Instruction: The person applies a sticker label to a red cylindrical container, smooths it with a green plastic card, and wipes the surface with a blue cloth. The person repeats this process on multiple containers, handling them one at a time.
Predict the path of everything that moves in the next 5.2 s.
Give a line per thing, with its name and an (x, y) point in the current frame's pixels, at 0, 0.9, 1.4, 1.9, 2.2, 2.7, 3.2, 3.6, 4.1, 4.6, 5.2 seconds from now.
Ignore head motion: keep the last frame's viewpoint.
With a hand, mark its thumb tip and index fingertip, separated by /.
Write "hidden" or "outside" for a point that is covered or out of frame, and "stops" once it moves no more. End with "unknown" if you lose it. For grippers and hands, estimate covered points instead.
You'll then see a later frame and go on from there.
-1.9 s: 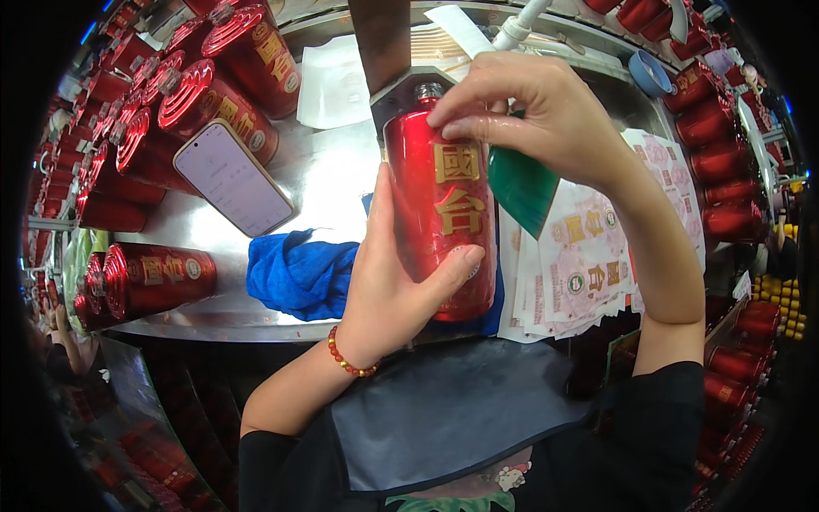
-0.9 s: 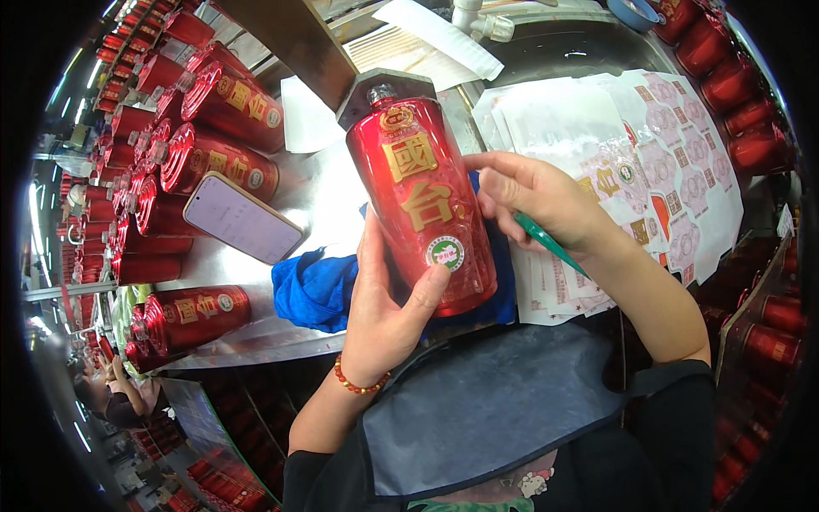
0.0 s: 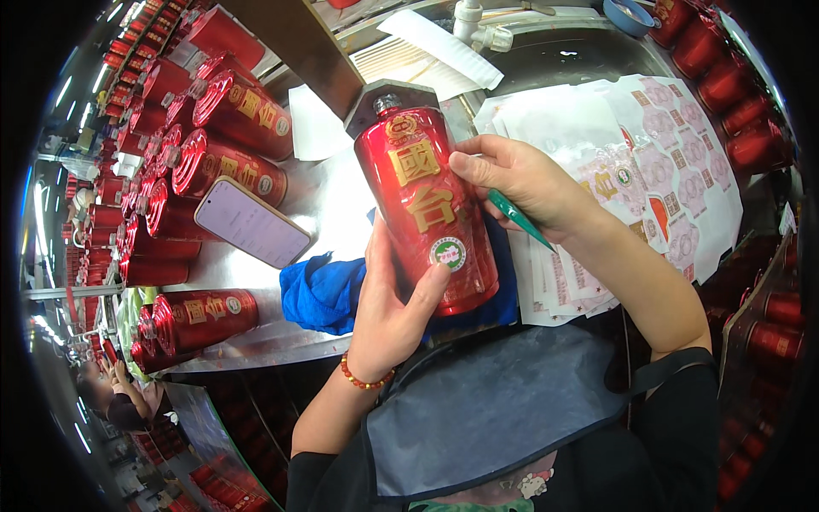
green plastic card: (518, 219) (552, 278) (557, 292) (556, 274) (554, 274) (541, 297) (533, 298) (543, 302) (543, 326) (541, 326) (546, 308)
left hand: (441, 267)/(393, 203) (406, 251)/(401, 201) (404, 247)/(404, 198) (400, 247)/(403, 201) (408, 250)/(405, 203) (395, 152)/(374, 135) (396, 138)/(385, 125) (382, 127)/(387, 124) (434, 260)/(395, 201) stops
right hand: (446, 156)/(440, 164) (476, 241)/(464, 205) (485, 267)/(467, 206) (482, 246)/(464, 204) (484, 239)/(465, 202) (471, 262)/(475, 171) (464, 265)/(471, 171) (470, 269)/(475, 173) (478, 299)/(483, 189) (480, 300)/(481, 185) (478, 266)/(471, 197)

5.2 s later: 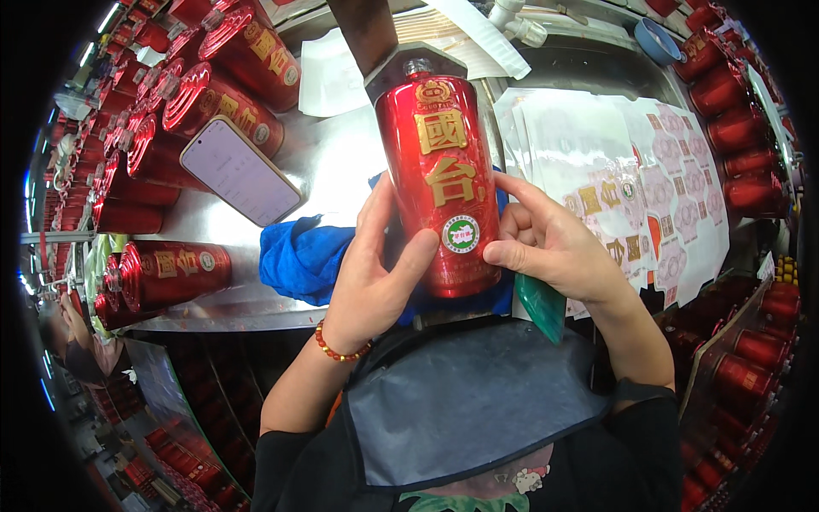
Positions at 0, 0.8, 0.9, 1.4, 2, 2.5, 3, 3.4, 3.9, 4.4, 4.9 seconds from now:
green plastic card: (541, 305) (531, 205) (530, 203) (501, 78) (457, 66) (483, 38) (482, 71) (454, 77) (521, 109) (507, 193) (518, 225)
left hand: (432, 238)/(401, 174) (426, 124)/(396, 100) (426, 124)/(394, 98) (455, 133)/(401, 99) (455, 132)/(401, 97) (452, 132)/(398, 99) (443, 133)/(398, 100) (431, 134)/(390, 101) (416, 132)/(387, 99) (453, 334)/(377, 164) (452, 281)/(396, 161)
right hand: (481, 251)/(478, 181) (463, 135)/(464, 97) (463, 132)/(466, 97) (490, 62)/(470, 46) (452, 84)/(443, 54) (480, 47)/(479, 21) (483, 88)/(474, 57) (448, 87)/(447, 55) (512, 101)/(516, 98) (512, 192)/(503, 178) (519, 225)/(514, 202)

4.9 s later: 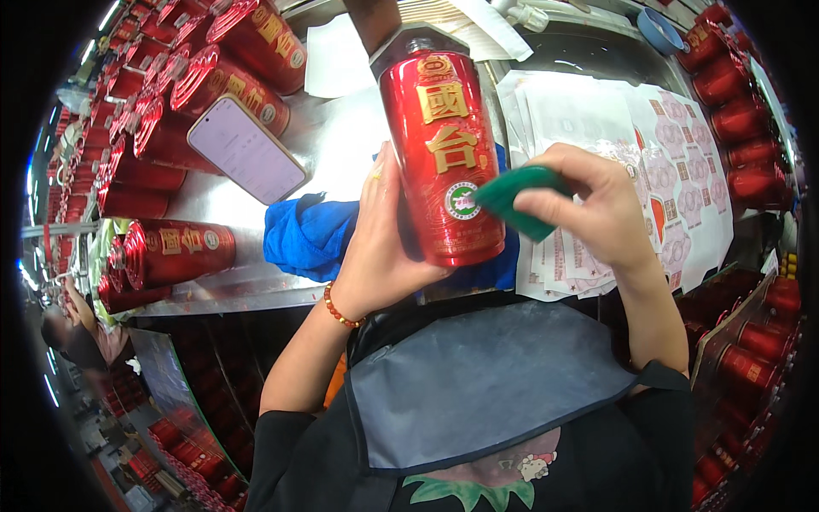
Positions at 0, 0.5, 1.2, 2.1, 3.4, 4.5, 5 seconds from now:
green plastic card: (521, 200) (564, 209) (472, 313) (498, 189) (472, 157) (482, 73) (498, 20)
left hand: (456, 259)/(399, 139) (475, 247)/(394, 129) (480, 248)/(393, 136) (470, 247)/(387, 138) (475, 273)/(405, 145) (471, 277)/(396, 143) (466, 282)/(396, 154)
right hand: (522, 199)/(516, 177) (555, 228)/(551, 194) (508, 299)/(467, 303) (500, 197)/(477, 168) (509, 158)/(457, 126) (490, 90)/(479, 64) (497, 46)/(486, 23)

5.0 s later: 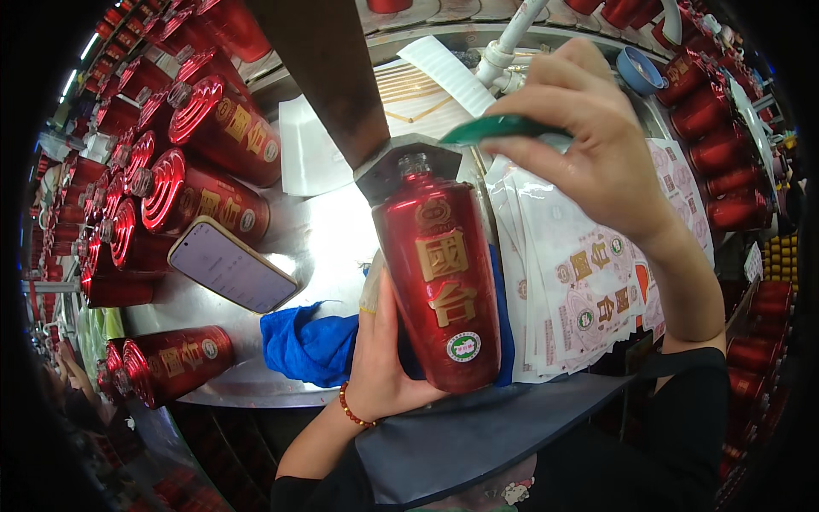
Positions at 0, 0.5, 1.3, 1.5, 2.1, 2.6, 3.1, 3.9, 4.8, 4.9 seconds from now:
green plastic card: (499, 129) (453, 266) (486, 374) (503, 329) (662, 293) (642, 306) (486, 293) (492, 241) (483, 316) (492, 330)
crumpled blue cloth: (308, 344) (308, 344) (308, 344) (350, 343) (446, 231) (431, 408) (298, 358) stops
left hand: (465, 373)/(389, 264) (468, 366)/(391, 259) (393, 380)/(331, 312) (343, 358)/(330, 327) (515, 344)/(519, 323) (440, 475)/(450, 453) (448, 381)/(363, 301) (475, 354)/(383, 261) (477, 364)/(405, 253) (470, 362)/(407, 254)
right hand: (496, 160)/(487, 134) (492, 266)/(472, 251) (512, 365)/(491, 368) (525, 351)/(505, 347) (655, 304)/(664, 286) (628, 317)/(643, 297) (518, 307)/(493, 295) (515, 257)/(481, 243) (511, 317)/(491, 312) (510, 305)/(495, 293)

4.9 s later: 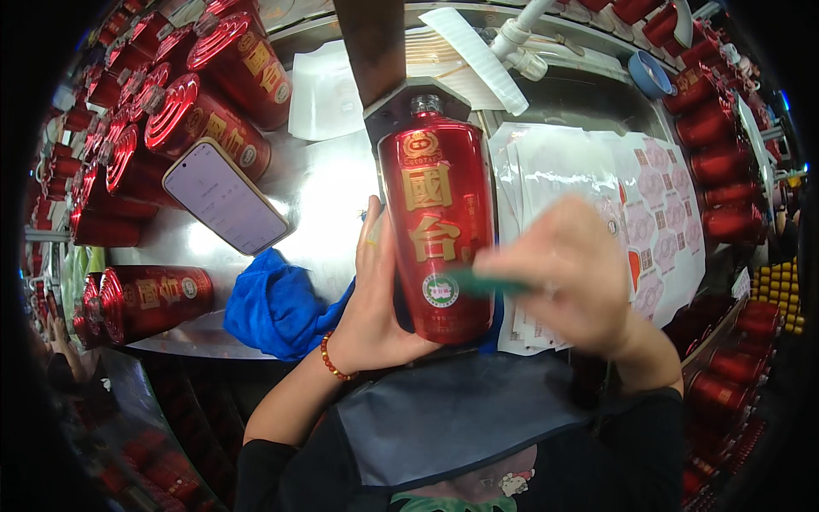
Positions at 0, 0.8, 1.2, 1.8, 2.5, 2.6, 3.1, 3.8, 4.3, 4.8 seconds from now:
red bottle: (439, 228) (440, 229) (444, 225) (443, 220) (422, 222) (418, 221) (424, 222) (442, 213) (437, 229) (437, 229)
green plastic card: (486, 280) (481, 296) (483, 315) (515, 321) (696, 280) (695, 268) (687, 239) (700, 236) (680, 228) (516, 311)
transparent label with square gold emblem: hidden hidden hidden hidden hidden hidden (684, 216) (688, 213) (659, 185) (451, 260)
left hand: (456, 326)/(404, 202) (472, 310)/(393, 198) (471, 307)/(393, 191) (446, 311)/(396, 194) (424, 303)/(362, 216) (420, 305)/(351, 216) (430, 307)/(355, 217) (465, 322)/(454, 243) (474, 316)/(392, 204) (474, 339)/(384, 200)
right hand: (505, 259)/(493, 239) (496, 343)/(460, 326) (510, 322)/(462, 307) (521, 330)/(493, 322) (712, 237)/(692, 252) (706, 232)/(695, 244) (682, 213)/(693, 213) (696, 209)/(704, 212) (684, 179)/(681, 170) (474, 236)/(479, 220)

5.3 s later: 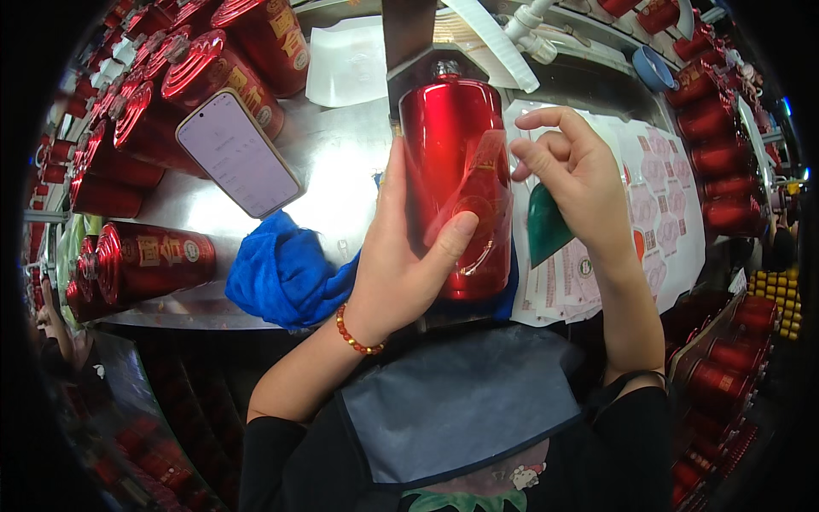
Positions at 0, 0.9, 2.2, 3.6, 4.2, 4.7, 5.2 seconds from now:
green plastic card: (546, 225) (539, 273) (541, 299) (543, 283) (544, 280) (484, 156) (557, 163)
left hand: (464, 217)/(407, 141) (455, 190)/(441, 146) (461, 220)/(431, 147) (429, 208)/(417, 155) (436, 215)/(417, 154) (476, 261)/(422, 150) (472, 257)/(417, 161)
right hand: (509, 152)/(515, 134) (495, 202)/(479, 160) (489, 250)/(492, 159) (494, 225)/(488, 162) (505, 211)/(491, 161) (496, 163)/(481, 115) (538, 176)/(535, 148)

